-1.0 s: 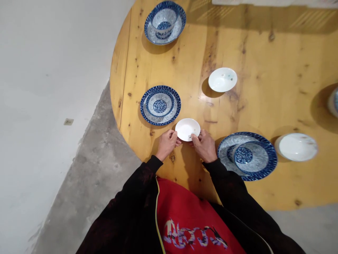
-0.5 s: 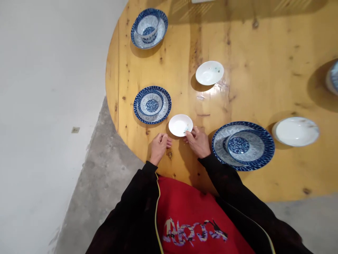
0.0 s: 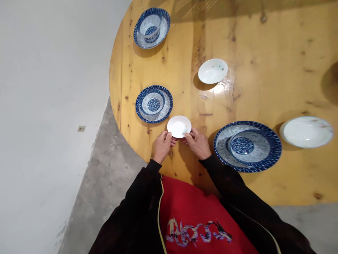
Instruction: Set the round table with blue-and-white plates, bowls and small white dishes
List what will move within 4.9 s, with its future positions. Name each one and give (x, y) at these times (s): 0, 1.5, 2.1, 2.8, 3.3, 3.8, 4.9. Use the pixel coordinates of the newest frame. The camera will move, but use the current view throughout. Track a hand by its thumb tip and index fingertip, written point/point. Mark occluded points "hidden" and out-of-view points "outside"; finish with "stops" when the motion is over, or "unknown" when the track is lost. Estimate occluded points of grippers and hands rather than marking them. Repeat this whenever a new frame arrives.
small white dish: (213, 71) (213, 71) (213, 71) (213, 71) (213, 71) hidden (150, 72)
left hand: (171, 132)/(172, 137) (106, 152)/(112, 152) (105, 125)/(110, 126) (115, 105)/(119, 108) (108, 86)/(112, 90) (114, 84)/(116, 88) (132, 69)/(138, 66)
right hand: (185, 133)/(185, 134) (177, 149)/(179, 150) (180, 148)/(181, 151) (187, 146)/(183, 146) unknown

